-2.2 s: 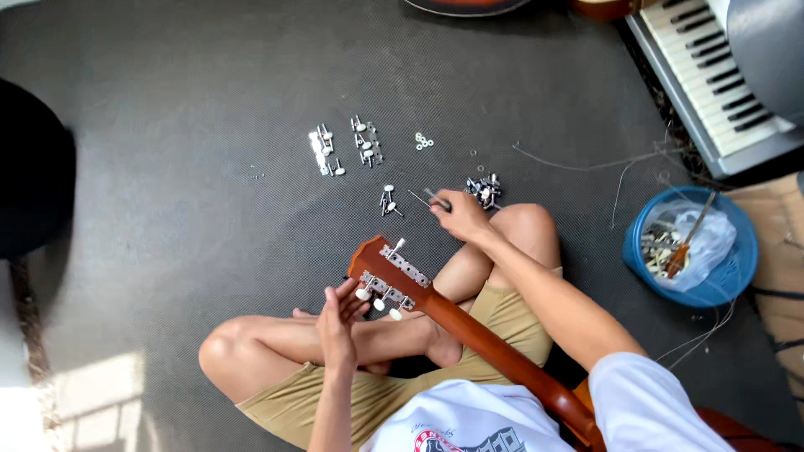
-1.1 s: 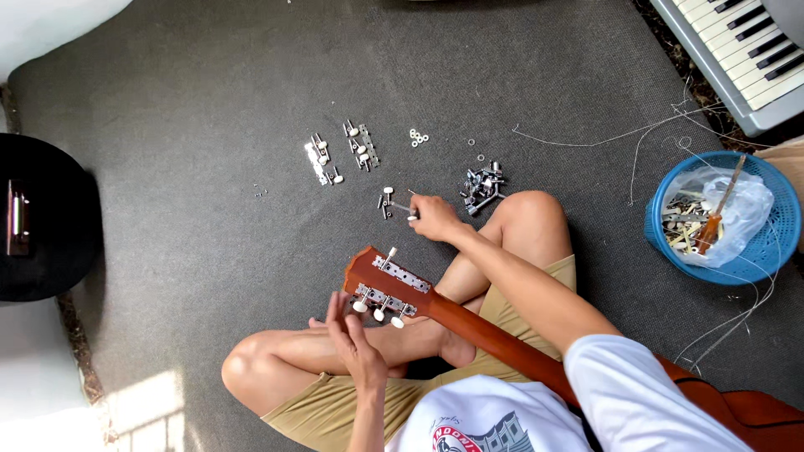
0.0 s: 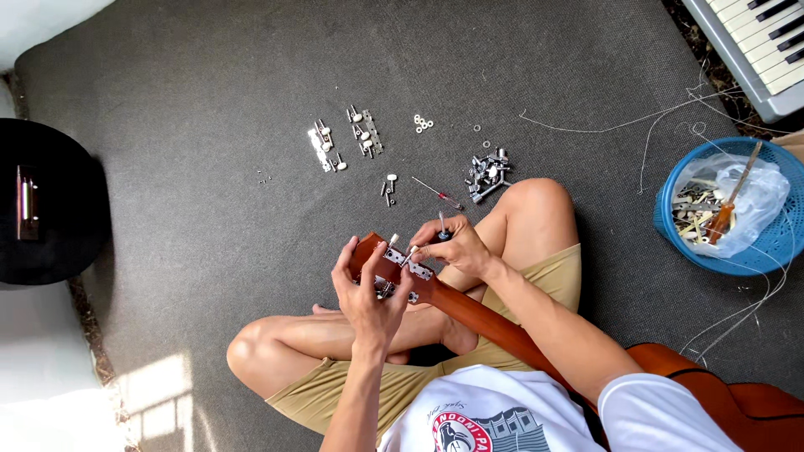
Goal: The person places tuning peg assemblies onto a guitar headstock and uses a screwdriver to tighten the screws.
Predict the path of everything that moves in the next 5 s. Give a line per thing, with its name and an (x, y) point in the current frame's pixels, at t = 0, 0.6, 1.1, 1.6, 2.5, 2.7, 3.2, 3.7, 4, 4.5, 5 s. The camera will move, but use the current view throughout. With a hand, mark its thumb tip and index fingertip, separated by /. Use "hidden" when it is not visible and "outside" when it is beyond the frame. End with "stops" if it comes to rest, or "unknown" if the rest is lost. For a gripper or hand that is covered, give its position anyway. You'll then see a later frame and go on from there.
brown acoustic guitar: (528, 348) (526, 349) (508, 345) (508, 341) (520, 348) (521, 348) (521, 346) (518, 350) (521, 348) (521, 346) (515, 342)
black-handled screwdriver: (443, 232) (433, 200) (392, 201) (386, 200) (428, 237) (443, 224) (458, 216) (460, 215) (460, 212) (428, 198) (399, 202)
left hand: (402, 264)/(383, 244) (402, 266)/(382, 246) (404, 265)/(367, 245) (403, 265)/(354, 248) (401, 285)/(398, 277) (410, 291)/(410, 267) (411, 285)/(405, 257) (399, 292)/(404, 272) (407, 276)/(409, 263) (375, 310)/(373, 300) (393, 303)/(389, 263)
right hand: (410, 258)/(413, 244) (419, 207)/(416, 201) (389, 209)/(390, 201) (383, 202)/(388, 201) (410, 256)/(416, 254) (418, 228)/(421, 240) (437, 213)/(438, 225) (440, 212)/(440, 224) (439, 210)/(440, 221) (417, 205)/(415, 206) (399, 206)/(397, 204)

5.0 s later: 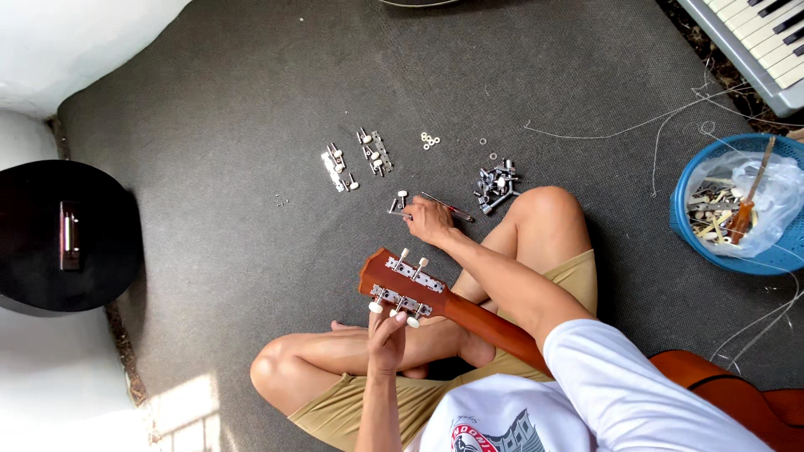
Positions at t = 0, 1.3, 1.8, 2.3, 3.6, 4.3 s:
black-handled screwdriver: (408, 216) (424, 210) (462, 252) (446, 269) (437, 254) (443, 222)
small metal tuner gear: (407, 218) hidden (429, 266) (409, 280) (407, 281) hidden
left hand: (403, 315)/(397, 276) (408, 299)/(394, 278) (417, 285)/(389, 271) stops
right hand: (408, 220)/(406, 219) (424, 214)/(423, 208) (437, 268)/(435, 258) (418, 283)/(417, 274) (416, 277)/(417, 268) (444, 223)/(432, 214)

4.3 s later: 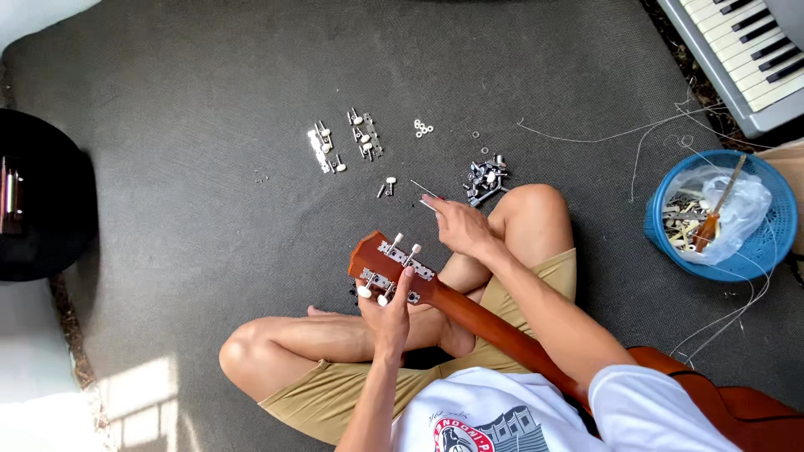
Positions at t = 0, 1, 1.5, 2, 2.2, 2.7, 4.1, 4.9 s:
brown acoustic guitar: (528, 352) (523, 349) (519, 352) (509, 354) (507, 354) (507, 356) (510, 363) (508, 364)
black-handled screwdriver: (437, 211) hidden hidden hidden hidden hidden (454, 262) (427, 287)
right hand: (438, 212)/(425, 202) (421, 209)/(424, 209) (417, 269)/(412, 264) (416, 266)/(423, 253) (413, 265)/(423, 254) (424, 260)/(423, 242) (439, 271)/(429, 251) (418, 290)/(412, 285)

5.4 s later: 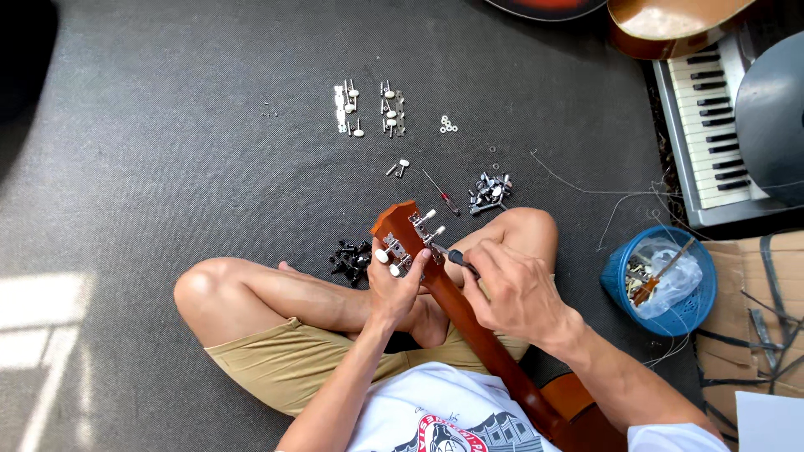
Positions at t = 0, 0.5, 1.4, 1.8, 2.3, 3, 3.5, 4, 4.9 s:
black-handled screwdriver: (456, 257) (452, 261) (449, 260) (449, 262) (452, 259) (450, 260) (449, 261) (447, 262) (436, 261)
right hand: (465, 271)/(468, 267) (465, 274)/(470, 266) (457, 279)/(462, 264) (454, 277)/(472, 272) (450, 271)/(461, 250) (452, 279)/(460, 260) (453, 278)/(475, 272) (450, 279)/(454, 257) (458, 274)/(448, 260)

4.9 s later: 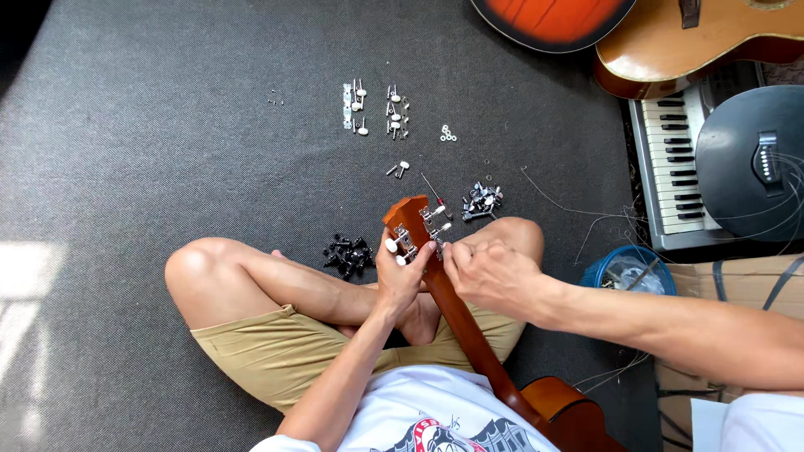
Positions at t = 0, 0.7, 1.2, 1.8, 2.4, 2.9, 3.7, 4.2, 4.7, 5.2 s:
brown acoustic guitar: (487, 363) (477, 361) (475, 364) (470, 361) (482, 363) (506, 354) (510, 323) (526, 323) (538, 327) (536, 332)
black-handled screwdriver: (446, 250) (450, 249) (440, 251) (441, 245) (459, 234) (494, 229) (406, 154) (454, 191) (478, 237) (480, 236)
tuning peg with white knob: (403, 167) (403, 167) (403, 167) (403, 167) (403, 167) (403, 167) (403, 163) (426, 200) (444, 244) (447, 243)
left hand: (434, 246)/(409, 228) (429, 244)/(406, 221) (430, 247)/(408, 223) (432, 247)/(405, 220) (434, 244)/(409, 224) (445, 240)/(410, 222) (407, 255)/(393, 230) (450, 251)/(424, 205) (455, 243)/(442, 200) (455, 244)/(440, 202)
right hand: (467, 263)/(457, 250) (473, 268)/(459, 247) (455, 266)/(446, 252) (465, 269)/(446, 244) (485, 256)/(464, 232) (477, 226)/(475, 220) (404, 162)/(406, 153) (435, 196)/(436, 190) (450, 245)/(454, 235) (451, 242)/(456, 235)

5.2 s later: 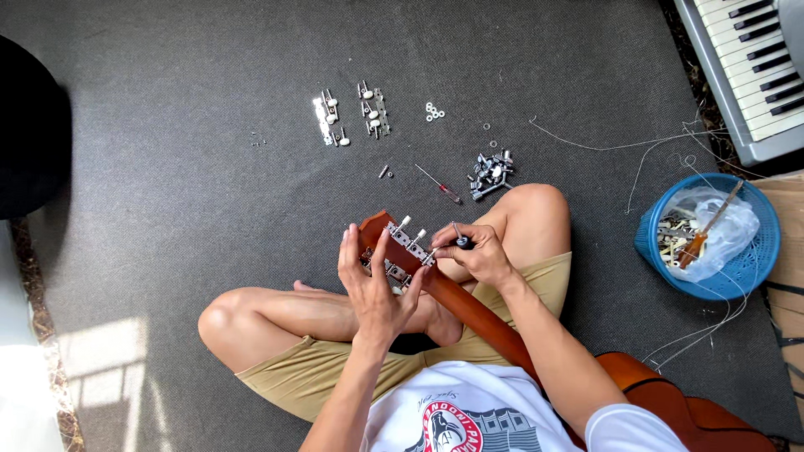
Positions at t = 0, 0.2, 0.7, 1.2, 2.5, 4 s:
brown acoustic guitar: (521, 352) (522, 351) (522, 351) (531, 360) (525, 352) (508, 343)
black-handled screwdriver: (462, 240) (463, 240) (463, 239) (430, 194) (450, 246) (396, 167)
small metal tuner post: (383, 171) (383, 171) (383, 171) (383, 171) (434, 259) hidden
left hand: (425, 263)/(387, 231) (426, 262)/(387, 230) (421, 262)/(386, 229) (423, 264)/(388, 236) (384, 271)/(395, 265) (427, 272)/(409, 287)
right hand: (432, 254)/(435, 246) (432, 253)/(434, 246) (431, 252)/(434, 244) (420, 200)/(417, 196) (434, 253)/(430, 253) (393, 170)/(397, 167)

